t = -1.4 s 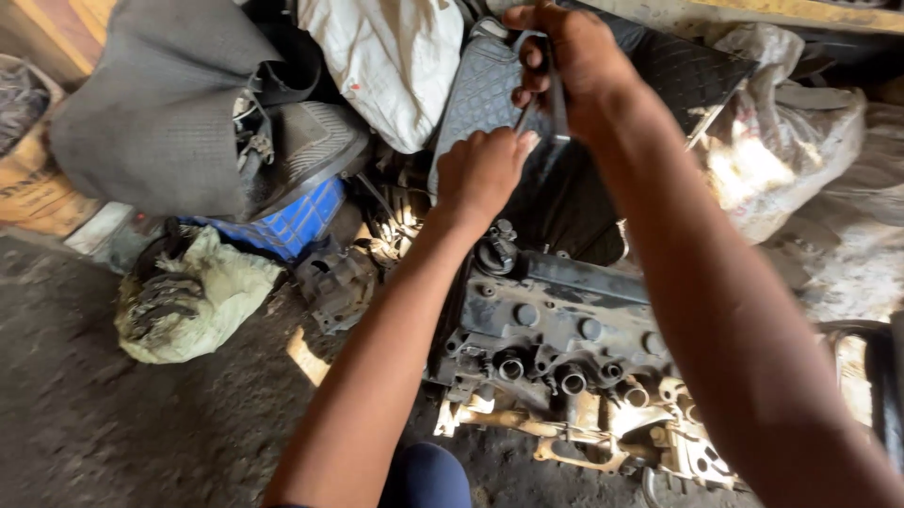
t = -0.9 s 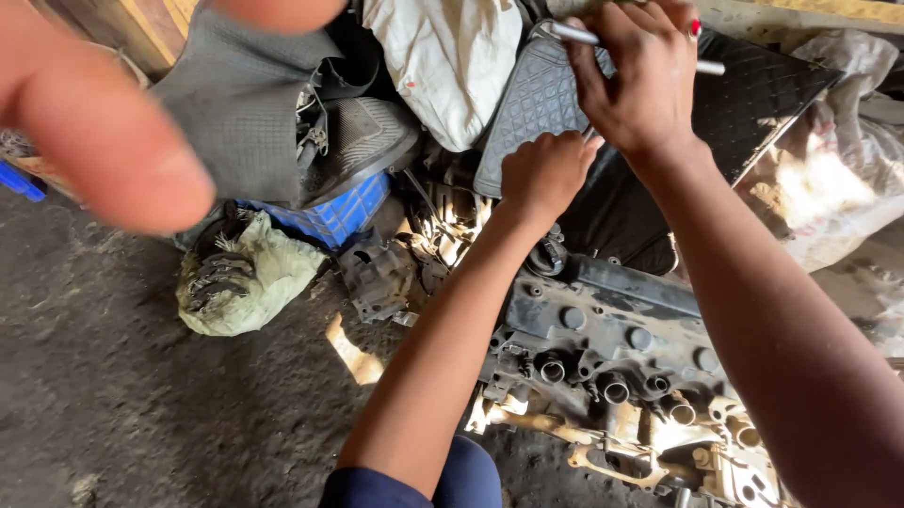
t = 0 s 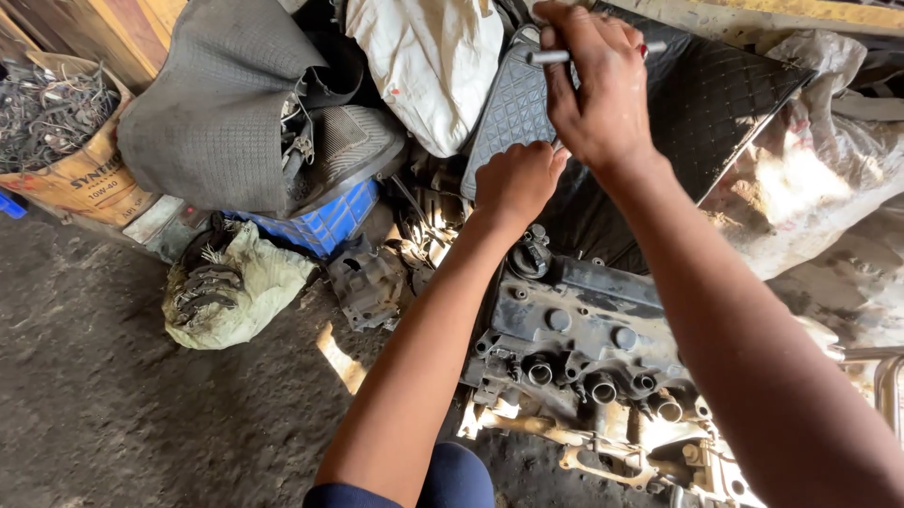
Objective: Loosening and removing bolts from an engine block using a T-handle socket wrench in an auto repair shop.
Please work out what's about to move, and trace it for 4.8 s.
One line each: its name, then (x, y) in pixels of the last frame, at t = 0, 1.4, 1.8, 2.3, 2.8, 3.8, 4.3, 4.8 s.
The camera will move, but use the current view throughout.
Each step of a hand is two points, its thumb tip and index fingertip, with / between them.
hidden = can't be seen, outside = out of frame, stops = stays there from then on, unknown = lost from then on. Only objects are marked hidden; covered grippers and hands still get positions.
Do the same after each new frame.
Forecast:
T-handle socket wrench: (576, 106) (569, 103) (571, 113) (575, 122) (567, 137) (556, 133) (586, 118) (666, 94)
left hand: (565, 152)/(541, 168) (561, 159)/(533, 178) (560, 162)/(531, 179) (544, 213)/(521, 219) (534, 220)/(509, 230) (529, 226)/(506, 226) stops
right hand: (549, 36)/(537, 17) (587, 25)/(568, 21) (571, 45)/(538, 9) (575, 28)/(556, 29) (599, 41)/outside (570, 25)/outside (627, 10)/outside outside

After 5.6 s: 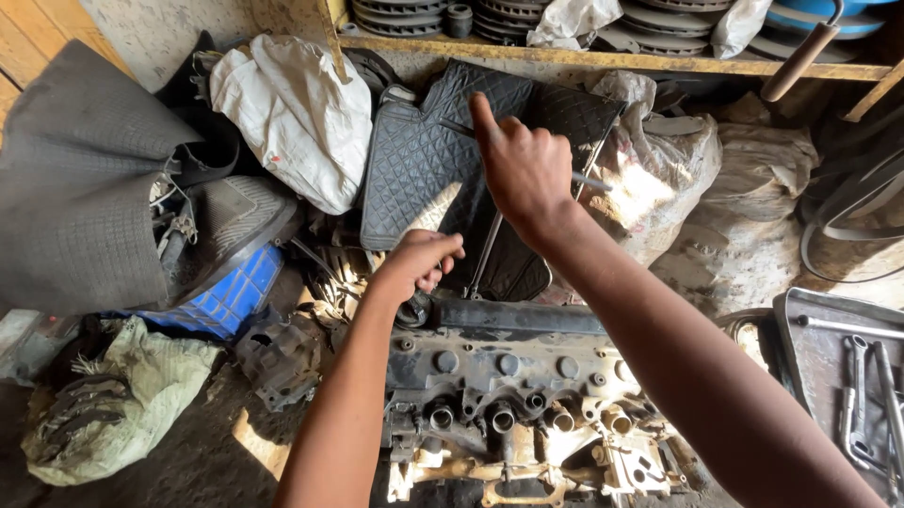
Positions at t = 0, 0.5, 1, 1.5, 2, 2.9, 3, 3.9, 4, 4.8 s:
T-handle socket wrench: (501, 212) (487, 226) (488, 218) (503, 218) (513, 203) (507, 205) (507, 213) (490, 188) (492, 196) (500, 196)
left hand: (460, 240)/(462, 257) (455, 289)/(456, 301) (453, 289)/(454, 281) (459, 290)/(471, 300) (452, 289)/(458, 287) (467, 278)/(480, 284) (461, 278)/(481, 287) (470, 279)/(477, 292) (471, 280)/(478, 293) (469, 282)/(473, 299)
right hand: (478, 135)/(482, 102) (426, 155)/(462, 142) (438, 134)/(472, 136) (470, 120)/(500, 127) (486, 114)/(510, 117) (472, 136)/(489, 145) (464, 149)/(489, 156) (438, 128)/(473, 161) (448, 130)/(475, 165) (562, 113)/(552, 174)

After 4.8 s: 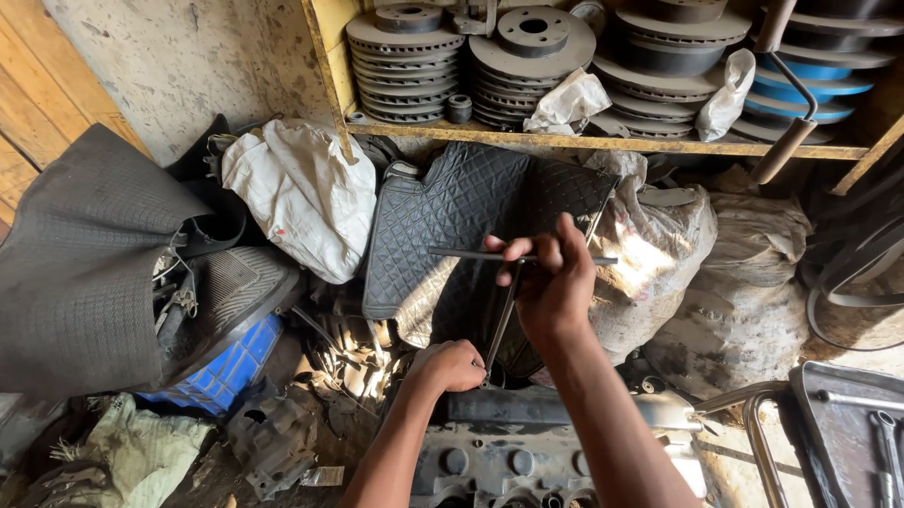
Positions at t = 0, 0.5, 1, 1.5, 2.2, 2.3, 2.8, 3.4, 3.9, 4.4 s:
T-handle socket wrench: (510, 296) (524, 286) (518, 313) (512, 289) (500, 316) (495, 325) (512, 307) (512, 306) (505, 306) (507, 316)
right hand: (568, 216)/(561, 275) (498, 251)/(512, 249) (494, 251)/(485, 268) (571, 212)/(535, 257) (469, 259)/(437, 245) (474, 277)/(448, 238) (547, 252)/(518, 236) (550, 253)/(528, 232) (478, 240)/(470, 243) (530, 258)/(502, 231)

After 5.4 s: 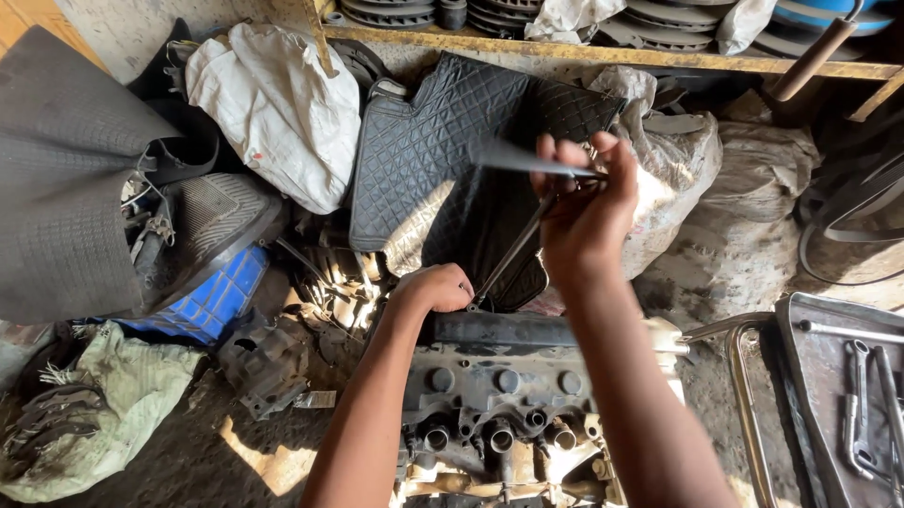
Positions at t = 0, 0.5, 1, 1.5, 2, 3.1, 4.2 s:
T-handle socket wrench: (537, 219) (498, 210) (514, 231) (520, 203) (504, 216) (522, 213) (515, 227)
left hand: (462, 303)/(474, 301) (459, 300)/(471, 296) (445, 301)/(473, 304) (445, 297)/(473, 303) (461, 301)/(475, 302) (460, 304)/(477, 311) (445, 303)/(472, 318)
right hand: (621, 144)/(600, 137) (500, 121)/(498, 112) (510, 170)/(481, 127) (501, 125)/(527, 151) (542, 138)/(522, 118) (490, 167)/(464, 169) (496, 141)/(462, 121)

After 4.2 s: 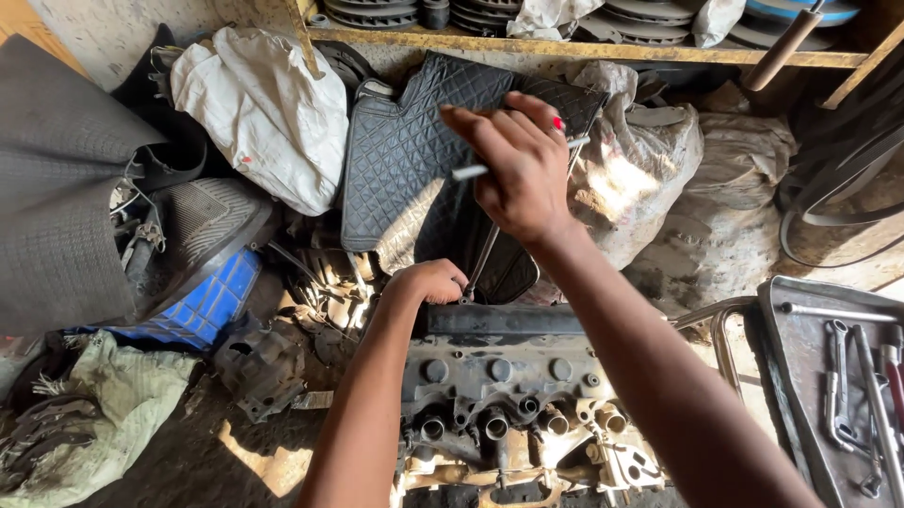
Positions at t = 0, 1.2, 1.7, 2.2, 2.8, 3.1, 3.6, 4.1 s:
T-handle socket wrench: (500, 214) (517, 196) (501, 211) (499, 223) (504, 202) (504, 203) (510, 210) (522, 215)
left hand: (438, 294)/(464, 308) (447, 290)/(458, 302) (446, 292)/(445, 301) (452, 288)/(449, 297) stops
right hand: (479, 132)/(446, 114) (482, 150)/(458, 143) (498, 119)/(481, 119) (497, 187)/(463, 139) (518, 128)/(499, 142) (466, 139)/(446, 148) (510, 130)/(474, 127) (531, 142)/(501, 112)

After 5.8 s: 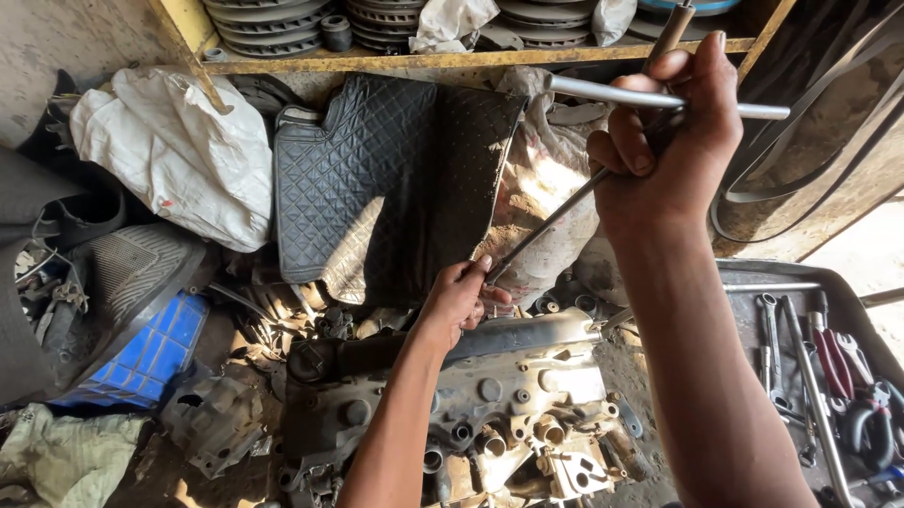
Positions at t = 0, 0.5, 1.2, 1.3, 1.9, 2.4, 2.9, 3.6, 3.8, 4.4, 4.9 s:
T-handle socket wrench: (593, 183) (606, 180) (584, 190) (567, 198) (507, 223) (523, 228) (536, 230) (528, 227) (528, 223) (527, 202) (512, 241)
small dark bolt: (483, 289) (448, 274) hidden hidden hidden hidden hidden hidden hidden hidden hidden
left hand: (491, 258)/(500, 268) (450, 261)/(444, 276) (634, 364)/(619, 405) (657, 382)/(648, 399) (457, 294)/(450, 311) (481, 315)/(481, 317) (493, 308)/(488, 315) (502, 310)/(492, 319) (500, 310)/(491, 317) (497, 311)/(486, 321) (504, 309)/(483, 326)
right hand: (711, 41)/(665, 72) (731, 40)/(687, 75) (665, 56)/(633, 92) (639, 70)/(612, 104) (541, 122)/(515, 148) (548, 133)/(522, 156) (584, 143)/(552, 162) (555, 145)/(542, 170) (527, 142)/(535, 172) (523, 169)/(510, 162) (476, 186)/(447, 193)

